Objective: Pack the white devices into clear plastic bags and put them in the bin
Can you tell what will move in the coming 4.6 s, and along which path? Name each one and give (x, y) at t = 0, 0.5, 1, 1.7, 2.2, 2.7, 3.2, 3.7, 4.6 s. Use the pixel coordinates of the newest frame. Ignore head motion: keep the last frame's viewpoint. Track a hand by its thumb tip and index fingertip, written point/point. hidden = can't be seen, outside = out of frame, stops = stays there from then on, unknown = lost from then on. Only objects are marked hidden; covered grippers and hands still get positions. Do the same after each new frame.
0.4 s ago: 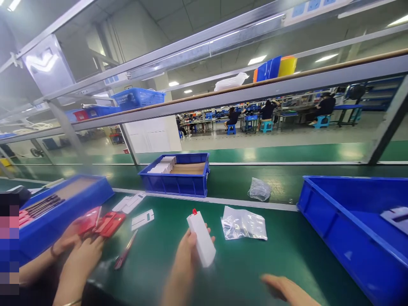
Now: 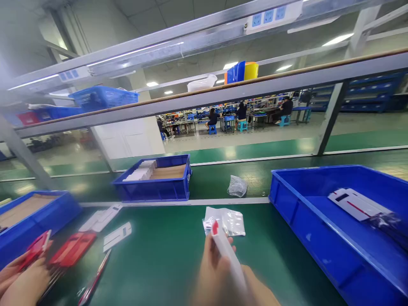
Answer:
white device with red stripe: (228, 255) (261, 242) (289, 230) (243, 201) (245, 204) (247, 204) (239, 195) (239, 208) (242, 210)
clear plastic bag: hidden hidden (226, 224) (220, 225) (222, 223) (209, 201) (222, 238) (226, 253) (227, 255)
left hand: (229, 255)/(226, 232) (237, 225)/(230, 208) (230, 212)/(228, 216) (226, 208)/(223, 211) (223, 206)/(222, 212) (201, 189)/(199, 193) (216, 215)/(215, 221) (227, 233)/(221, 242) (226, 235)/(222, 243)

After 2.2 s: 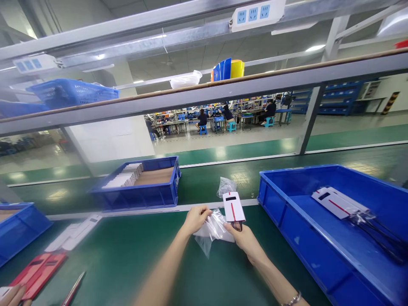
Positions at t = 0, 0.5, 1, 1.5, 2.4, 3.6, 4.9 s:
white device with red stripe: (233, 207) (236, 207) (227, 202) (226, 216) (229, 220) stops
clear plastic bag: (210, 229) (195, 208) (208, 254) (212, 272) (213, 275) (217, 274) (218, 274)
stack of clear plastic bags: (217, 229) (202, 238) stops
left hand: (211, 211)/(210, 218) (186, 196)/(185, 200) (202, 227)/(201, 234) (213, 249)/(207, 259) (212, 251)/(208, 260) (212, 243)/(213, 257) (218, 253)/(207, 260)
right hand: (224, 222)/(224, 221) (230, 222)/(232, 225) (220, 231)/(218, 231) (218, 249)/(215, 249) (221, 254)/(218, 254) (221, 252)/(216, 247) (219, 256)/(224, 266)

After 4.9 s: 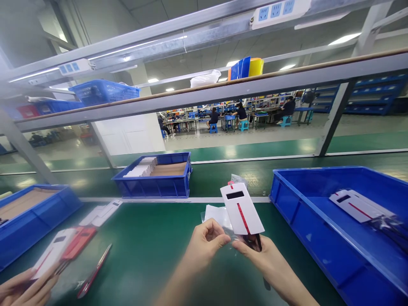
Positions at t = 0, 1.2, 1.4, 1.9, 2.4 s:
white device with red stripe: (242, 209) (274, 241) (252, 224) (244, 225) (254, 224)
clear plastic bag: (231, 253) (225, 253) (246, 273) (250, 281) (236, 255)
left hand: (232, 235)/(222, 240) (224, 250)/(223, 255) (244, 271)/(237, 270) (238, 261)/(238, 269) (226, 234)/(228, 250)
right hand: (232, 239)/(236, 249) (274, 266)/(273, 269) (251, 260)/(248, 254) (240, 252)/(238, 254) (250, 255)/(249, 256)

